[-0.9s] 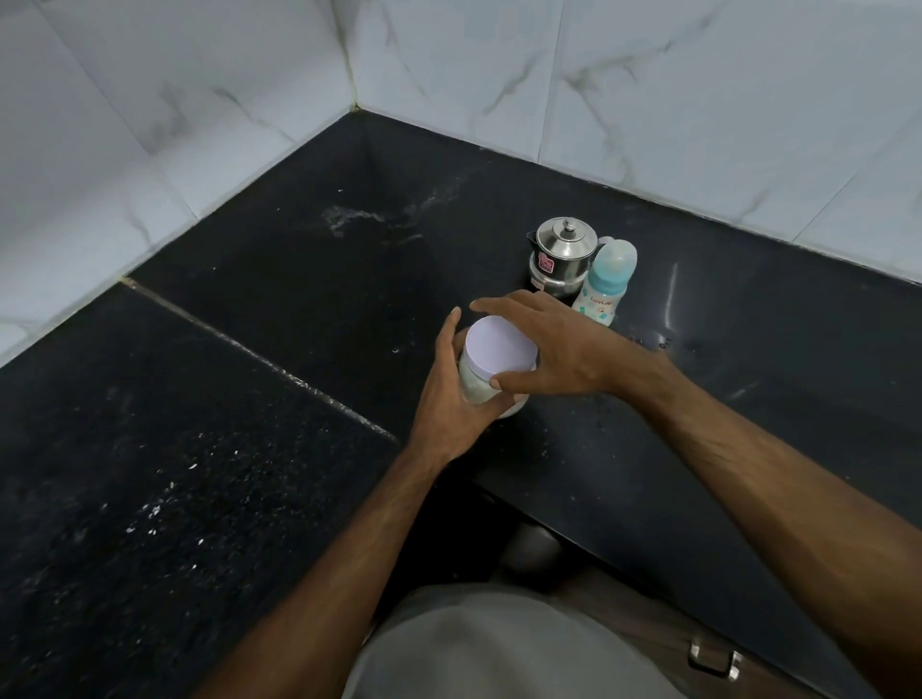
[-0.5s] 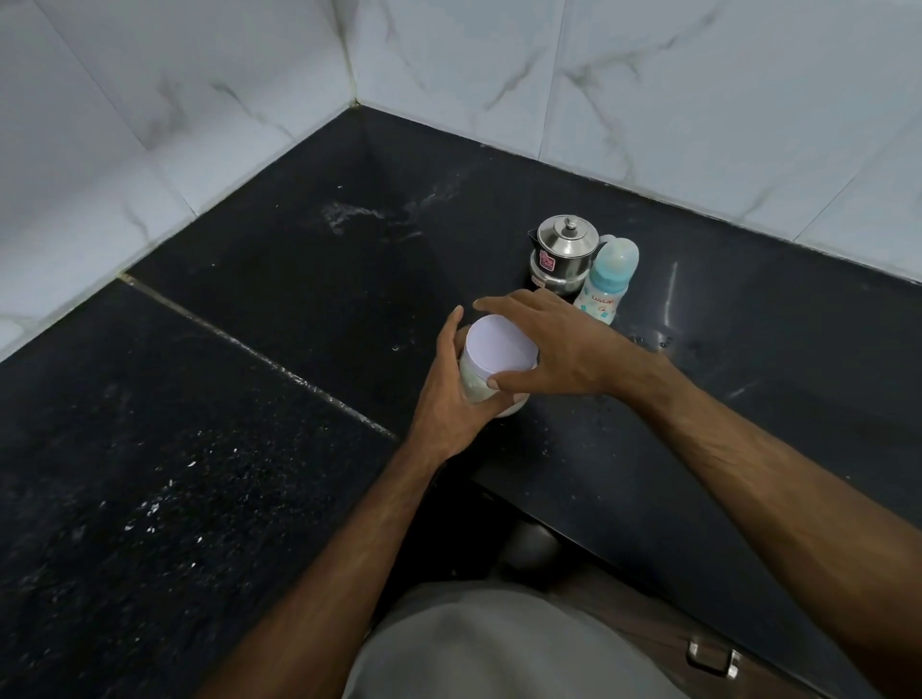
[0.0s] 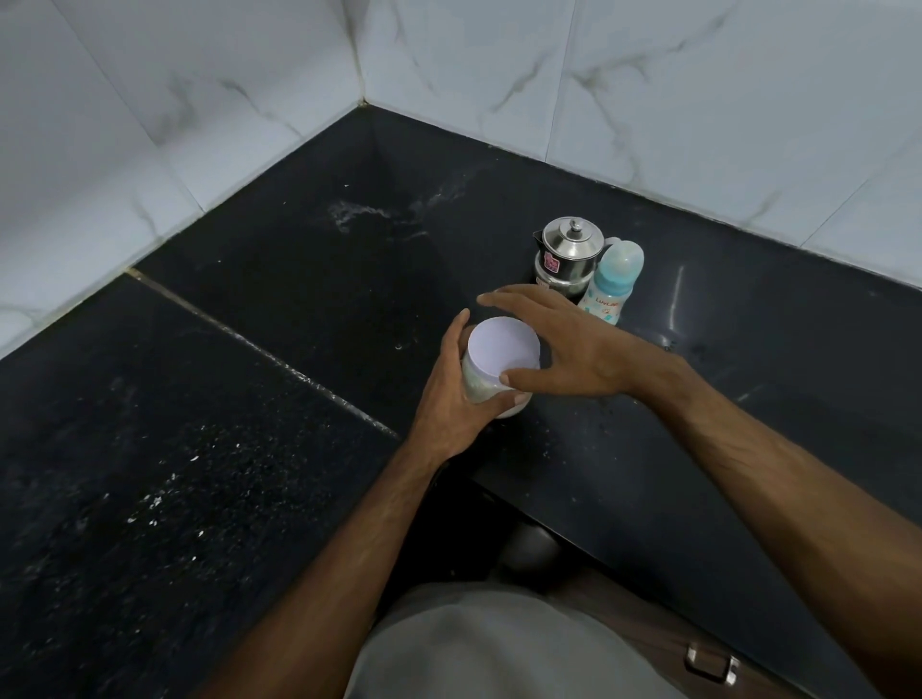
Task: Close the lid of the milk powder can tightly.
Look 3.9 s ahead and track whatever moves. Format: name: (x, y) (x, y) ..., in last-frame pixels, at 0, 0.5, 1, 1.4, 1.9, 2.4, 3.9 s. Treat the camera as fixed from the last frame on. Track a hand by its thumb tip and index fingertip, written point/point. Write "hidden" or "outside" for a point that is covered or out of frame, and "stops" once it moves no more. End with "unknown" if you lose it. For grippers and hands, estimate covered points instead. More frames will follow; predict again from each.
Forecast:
right hand: (501, 376)/(482, 295) (504, 387)/(491, 297) (491, 381)/(501, 296) (490, 387)/(503, 292) (489, 382)/(510, 294) (492, 389)/(498, 291) (484, 385)/(512, 284)

